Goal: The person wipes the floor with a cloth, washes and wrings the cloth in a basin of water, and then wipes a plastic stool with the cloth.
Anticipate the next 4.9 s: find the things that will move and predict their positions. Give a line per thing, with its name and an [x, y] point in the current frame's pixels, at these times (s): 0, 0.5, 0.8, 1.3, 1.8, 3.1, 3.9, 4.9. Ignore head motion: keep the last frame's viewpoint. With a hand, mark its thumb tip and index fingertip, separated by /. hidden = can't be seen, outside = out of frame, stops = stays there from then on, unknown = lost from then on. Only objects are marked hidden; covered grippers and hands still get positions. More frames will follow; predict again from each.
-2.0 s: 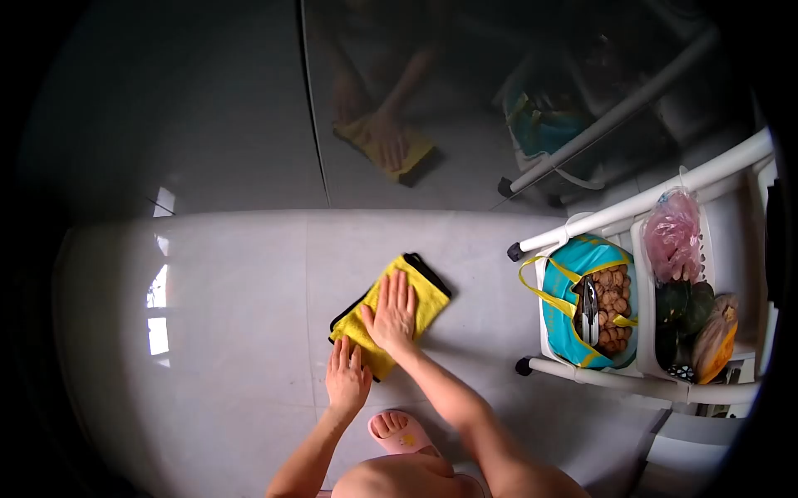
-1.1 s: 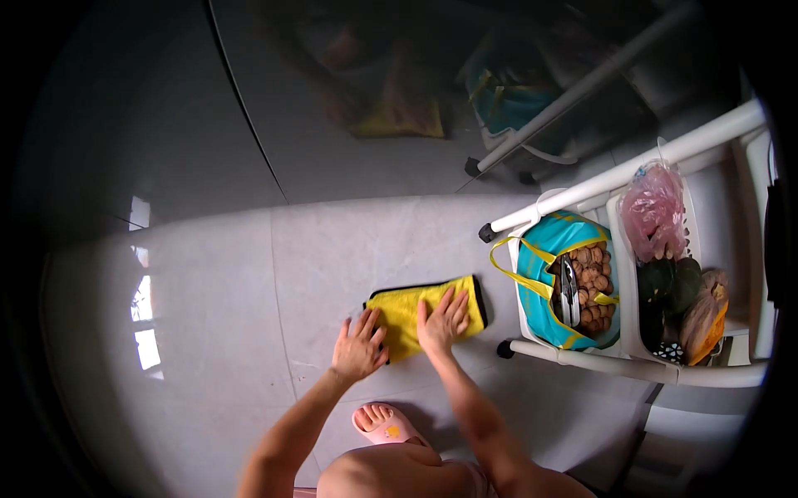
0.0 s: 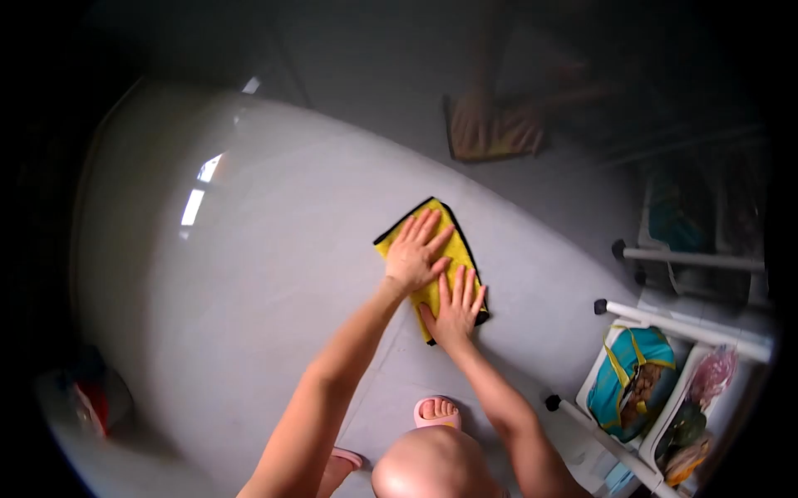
yellow cloth with black trim: [435, 268] [303, 384] [329, 328] [346, 287] [363, 268] [532, 238] [586, 226] [566, 261]
left hand: [448, 258]/[451, 225] [292, 380]/[264, 370] [328, 305]/[302, 284] [347, 257]/[315, 236] [344, 240]/[303, 230] [517, 270]/[479, 264] [617, 257]/[582, 238] [600, 257]/[569, 280]
right hand: [424, 306]/[445, 272] [322, 404]/[298, 382] [355, 354]/[342, 326] [368, 327]/[355, 281] [397, 297]/[362, 253] [568, 212]/[531, 217] [588, 233]/[565, 218] [564, 289]/[530, 282]

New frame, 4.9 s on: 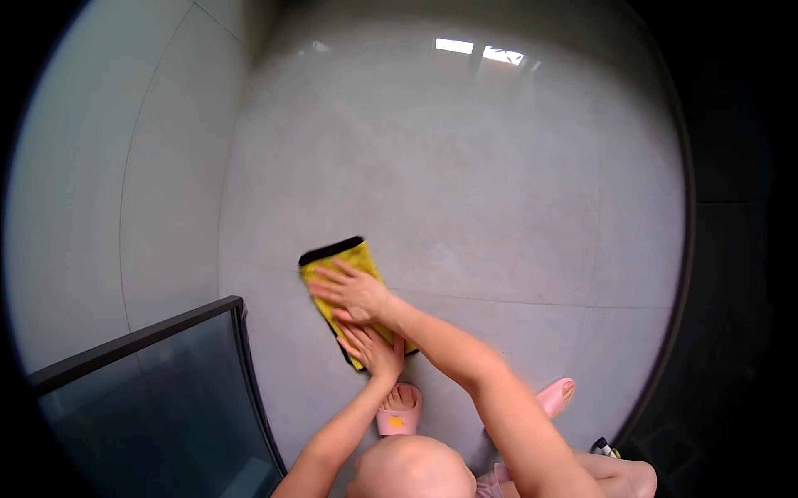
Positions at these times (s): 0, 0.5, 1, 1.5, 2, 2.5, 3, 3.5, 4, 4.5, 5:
yellow cloth with black trim: [357, 303] [511, 322] [446, 349] [514, 347] [605, 353] [586, 379] [600, 371] [565, 393] [565, 390] [559, 397] [529, 409]
left hand: [401, 328]/[352, 315] [500, 367]/[507, 326] [437, 396]/[442, 355] [516, 390]/[512, 357] [578, 387]/[604, 363] [572, 381]/[593, 362] [577, 377]/[616, 355] [542, 404]/[564, 384] [536, 404]/[569, 382] [550, 393]/[560, 391] [537, 413]/[524, 399]
right hand: [333, 313]/[312, 289] [513, 310]/[530, 281] [433, 337]/[437, 311] [514, 331]/[511, 316] [618, 353]/[634, 340] [562, 399]/[593, 378] [576, 386]/[605, 365] [547, 407]/[572, 390] [541, 411]/[574, 387] [551, 404]/[566, 398] [552, 407]/[538, 399]

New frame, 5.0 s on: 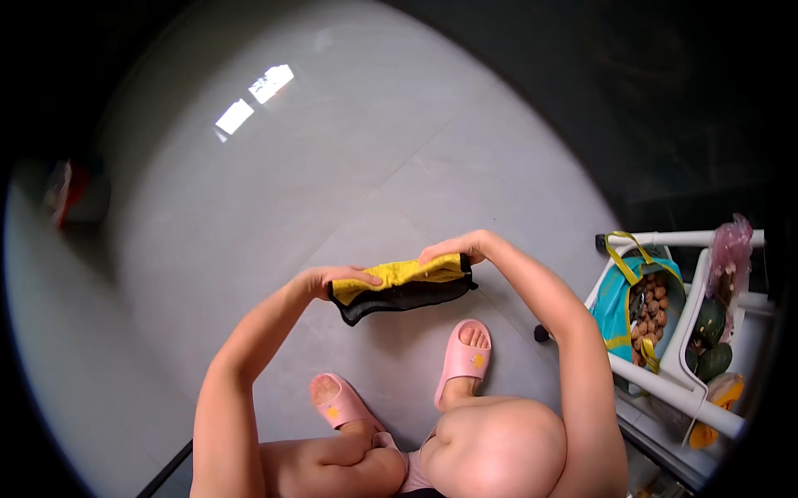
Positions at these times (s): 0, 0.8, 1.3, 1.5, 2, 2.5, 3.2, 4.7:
yellow cloth with black trim: [401, 284] [351, 273] [220, 322] [192, 369] [239, 327] [456, 247] [400, 212] [568, 253]
left hand: [382, 281]/[386, 283] [333, 314]/[328, 293] [226, 358]/[214, 339] [215, 401]/[190, 380] [277, 369]/[245, 336] [436, 299]/[446, 259] [420, 274]/[404, 230] [549, 243]/[567, 243]
right hand: [420, 262]/[423, 269] [399, 266]/[379, 251] [233, 284]/[219, 291] [189, 349]/[188, 347] [230, 307]/[226, 305] [475, 236]/[470, 224] [391, 190]/[389, 186] [573, 279]/[581, 275]

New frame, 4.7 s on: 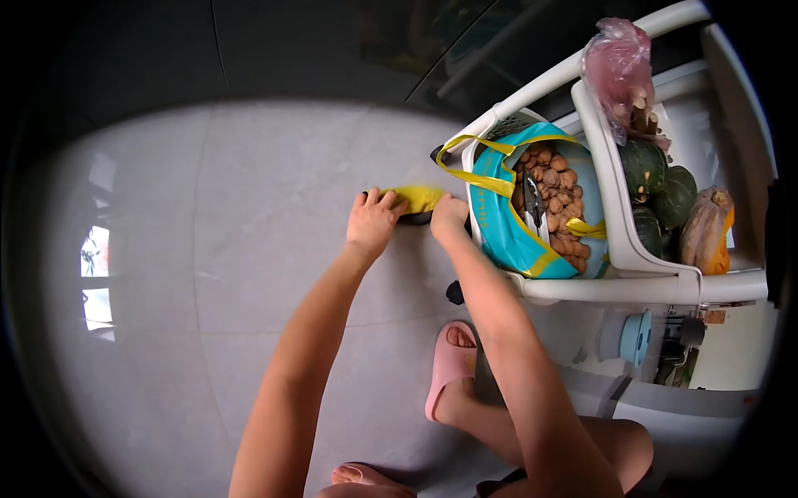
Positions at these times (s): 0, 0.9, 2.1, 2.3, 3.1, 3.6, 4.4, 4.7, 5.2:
yellow cloth with black trim: [414, 203] [346, 372] [419, 353] [460, 341] [443, 336] [351, 381] [383, 402] [337, 487] outside
left hand: [382, 220]/[403, 201] [334, 423]/[333, 398] [387, 400]/[396, 368] [446, 388]/[446, 359] [420, 346]/[439, 331] [337, 409]/[332, 387] [376, 405]/[372, 394] outside/[320, 491] outside
right hand: [443, 215]/[447, 203] [364, 345]/[363, 339] [443, 343]/[423, 342] [478, 326]/[461, 330] [465, 359]/[457, 331] [390, 369]/[358, 367] [413, 414]/[395, 392] [373, 480]/[340, 480] outside

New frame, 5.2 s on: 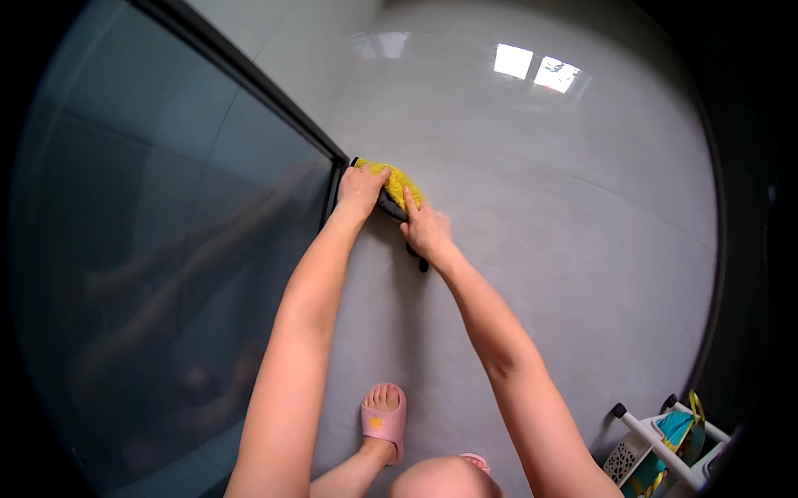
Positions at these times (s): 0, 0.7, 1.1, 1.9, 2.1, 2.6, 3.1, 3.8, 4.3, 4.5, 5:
yellow cloth with black trim: [397, 194] [373, 325] [371, 295] [343, 436] [350, 435] [323, 433] [377, 403] [560, 400] [494, 444] [548, 403] [564, 437]
left hand: [374, 182]/[384, 172] [353, 335]/[351, 313] [348, 292]/[355, 275] [340, 450]/[333, 437] [339, 452]/[337, 442] [340, 461]/[318, 439] [410, 434]/[384, 408] [526, 426]/[553, 405] [469, 475]/[488, 452] [541, 435]/[549, 409] [527, 456]/[558, 441]
right hand: [402, 227]/[410, 188] [407, 337]/[385, 315] [396, 319]/[382, 292] [378, 440]/[350, 428] [371, 431]/[356, 429] [324, 427]/[321, 423] [372, 395]/[370, 393] [579, 399]/[581, 389] [499, 437]/[501, 434] [555, 381]/[555, 380] [582, 431]/[586, 427]

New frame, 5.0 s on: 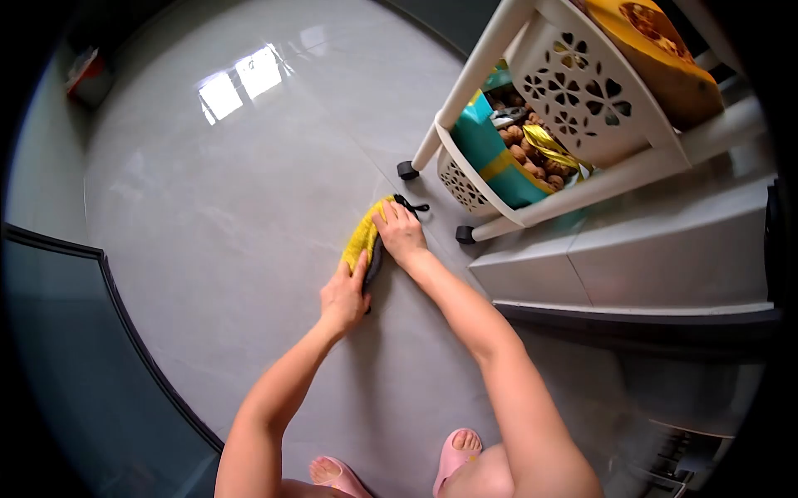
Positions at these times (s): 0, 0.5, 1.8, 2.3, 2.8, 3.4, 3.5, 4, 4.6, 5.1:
yellow cloth with black trim: [368, 244] [440, 325] [435, 308] [253, 394] [354, 346] [357, 343] [358, 343] [409, 288] [260, 444] [395, 390]
left hand: [365, 296]/[363, 253] [419, 354]/[440, 330] [413, 294]/[430, 282] [244, 408]/[234, 387] [350, 375]/[343, 352] [349, 378]/[347, 355] [342, 373]/[343, 352] [390, 289]/[393, 278] [269, 463]/[251, 450] [405, 423]/[388, 410]
right hand: [382, 221]/[379, 213] [466, 317]/[467, 308] [435, 346]/[446, 311] [288, 401]/[262, 386] [394, 324]/[374, 289] [396, 319]/[379, 287] [398, 320]/[379, 291] [439, 322]/[434, 289] [285, 435]/[259, 433] [421, 368]/[395, 378]

